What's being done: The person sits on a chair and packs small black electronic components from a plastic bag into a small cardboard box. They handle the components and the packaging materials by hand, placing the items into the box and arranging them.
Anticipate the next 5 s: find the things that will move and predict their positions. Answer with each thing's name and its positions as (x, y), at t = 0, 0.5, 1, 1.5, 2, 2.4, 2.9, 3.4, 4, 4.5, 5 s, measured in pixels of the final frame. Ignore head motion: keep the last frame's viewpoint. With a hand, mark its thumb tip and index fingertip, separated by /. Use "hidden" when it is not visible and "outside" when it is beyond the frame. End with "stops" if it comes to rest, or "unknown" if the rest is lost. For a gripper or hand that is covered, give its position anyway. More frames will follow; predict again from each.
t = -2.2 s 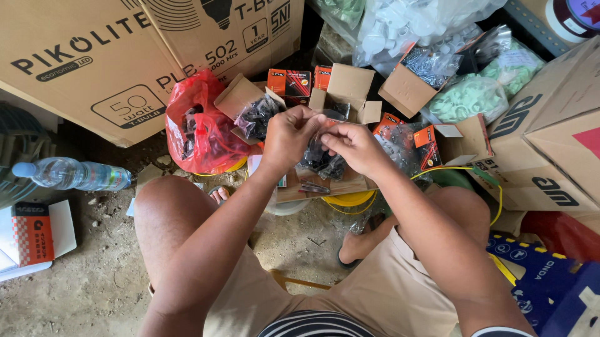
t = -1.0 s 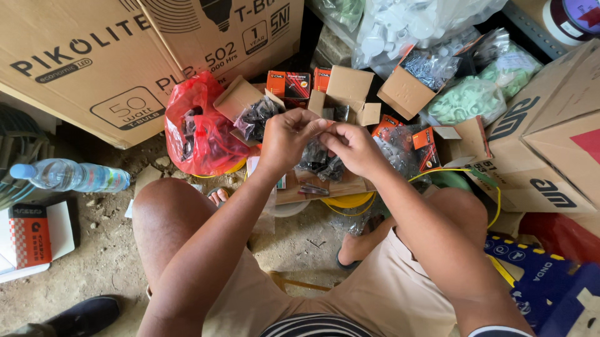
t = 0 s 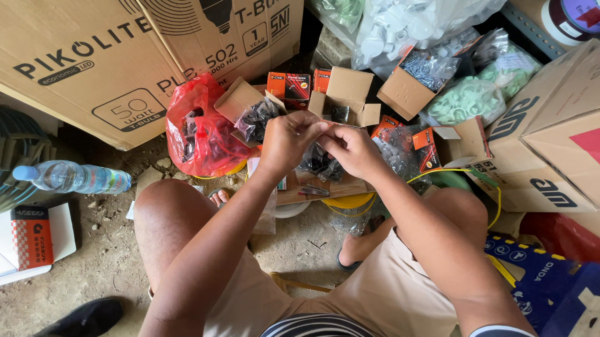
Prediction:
small clear plastic bag: (317, 140) (314, 142) (316, 142) (316, 142) (316, 134) (316, 126) (315, 118) (308, 120) (301, 119) stops
left hand: (329, 125)/(323, 127) (328, 126)/(320, 127) (322, 121)/(324, 121) (314, 116)/(318, 129) (325, 121)/(318, 121) (320, 118)/(320, 123) (322, 123)/(321, 115) (310, 119)/(310, 115) (306, 120)/(308, 117) stops
right hand: (323, 139)/(323, 147) (321, 143)/(320, 149) (324, 138)/(324, 144) (328, 133)/(328, 139) (330, 128)/(328, 135) (322, 137)/(324, 140) (325, 131)/(323, 136) (332, 123)/(330, 125) (320, 162)/(320, 158) (323, 158)/(325, 157) (320, 148)/(323, 146)

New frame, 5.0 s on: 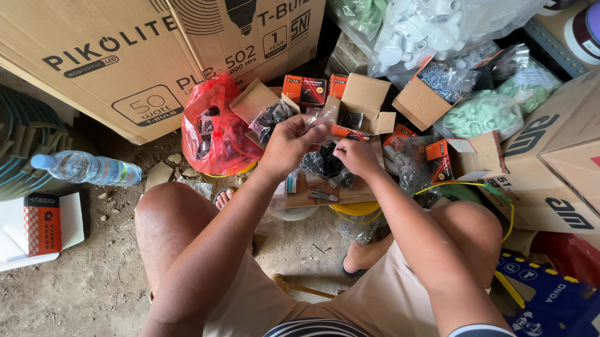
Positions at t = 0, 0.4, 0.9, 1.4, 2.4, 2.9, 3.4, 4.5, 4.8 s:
small clear plastic bag: (321, 122) (323, 123) (341, 141) (338, 145) (342, 145) (341, 145) (343, 147) (342, 151) (344, 152)
first pinch of black screws: (337, 150) (345, 122) (361, 127) (353, 136) (355, 134) (352, 136) (350, 140) (347, 145) (342, 147)
left hand: (326, 125)/(326, 123) (330, 130)/(328, 126) (341, 146)/(339, 141) (336, 149)/(335, 142) (341, 150)/(343, 151) (344, 150)/(347, 148) (344, 148)/(347, 145) (349, 149)/(356, 146) (342, 160)/(354, 148)
right hand: (334, 152)/(336, 150) (348, 122)/(345, 118) (369, 124)/(364, 120) (359, 135)/(356, 129) (362, 135)/(360, 125) (361, 135)/(359, 129) (356, 129)/(356, 129) (357, 148)/(358, 144) (360, 143)/(361, 144)

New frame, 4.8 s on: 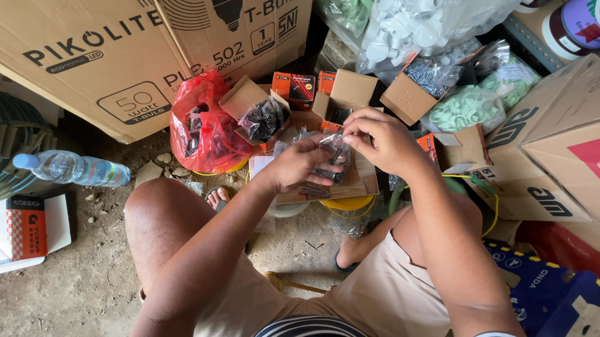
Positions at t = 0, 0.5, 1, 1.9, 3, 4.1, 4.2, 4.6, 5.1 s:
small clear plastic bag: (332, 146) (332, 147) (331, 146) (332, 147) (329, 146) (325, 125) (321, 121) (317, 120) (316, 117)
first pinch of black screws: (330, 141) (330, 142) hidden hidden hidden (314, 140) (311, 137) (307, 138) (305, 136)
left hand: (331, 154)/(342, 143) (327, 155)/(343, 144) (325, 151)/(341, 146) (326, 154)/(342, 143) (323, 163)/(338, 149) (312, 148)/(324, 134) (309, 144)/(321, 130) (304, 142)/(315, 128) (305, 142)/(315, 129)
right hand: (347, 137)/(348, 137) (344, 140)/(347, 146) (345, 143)/(346, 143) (341, 151)/(332, 141) (338, 145)/(332, 150) (335, 138)/(334, 135) (325, 150)/(327, 149) (318, 163)/(322, 154) (313, 159)/(319, 158)

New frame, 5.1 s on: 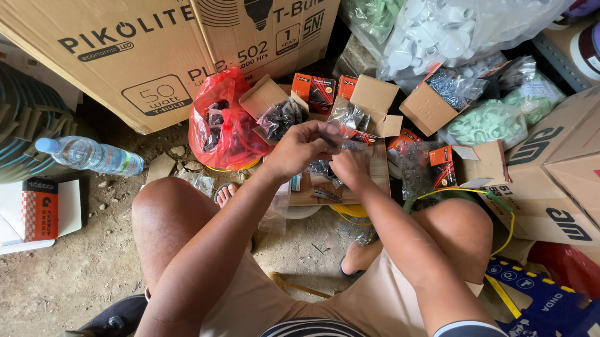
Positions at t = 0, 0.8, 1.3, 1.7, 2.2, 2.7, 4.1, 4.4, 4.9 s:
small clear plastic bag: (341, 122) (343, 124) (356, 132) (357, 141) (358, 142) (352, 128) (347, 120) stops
second pinch of black screws: hidden (346, 139) (382, 107) (367, 127) hidden hidden hidden hidden hidden
left hand: (328, 145)/(339, 133) (327, 144)/(339, 132) (334, 153)/(348, 142) (336, 156)/(350, 146) (339, 156)/(354, 144) (337, 147)/(349, 133) (328, 138)/(345, 124) stops
right hand: (330, 162)/(336, 162) (345, 146)/(344, 140) (379, 114)/(386, 97) (369, 134)/(374, 124) (379, 125)/(373, 121) (361, 138)/(361, 135) (335, 157)/(337, 160) (333, 158)/(335, 161) (331, 164)/(337, 161)

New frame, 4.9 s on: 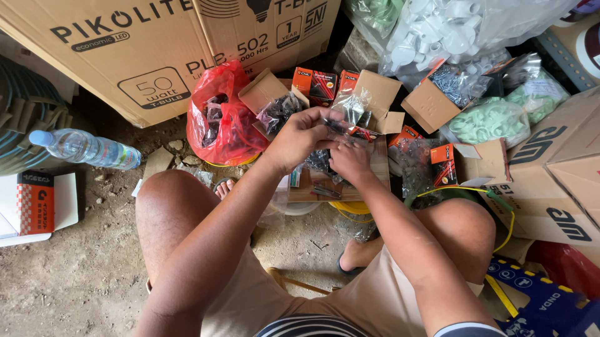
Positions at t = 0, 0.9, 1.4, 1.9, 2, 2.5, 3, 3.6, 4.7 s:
third pinch of black screws: hidden hidden hidden hidden hidden hidden hidden (336, 154) (385, 90)
right hand: (331, 160)/(337, 158) (333, 163)/(333, 156) (339, 158)/(340, 155) (330, 162)/(340, 157) (331, 161)/(340, 156) (337, 159)/(336, 159) (335, 161)/(337, 160) (335, 158)/(337, 156) (379, 98)/(385, 78)

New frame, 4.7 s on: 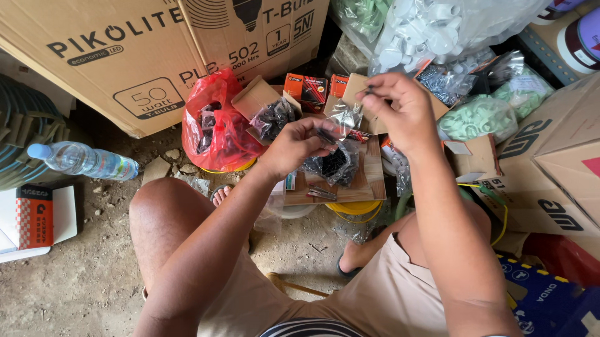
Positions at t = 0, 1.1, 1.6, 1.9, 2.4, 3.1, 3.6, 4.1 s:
third pinch of black screws: (367, 92) (361, 104) hidden hidden hidden hidden hidden hidden
right hand: (362, 99)/(367, 81) (361, 108)/(361, 103) (369, 98)/(360, 91) (334, 147)/(341, 148) (326, 171)/(328, 162) (318, 167)/(321, 161) (315, 161)/(320, 160) (324, 156)/(327, 156)

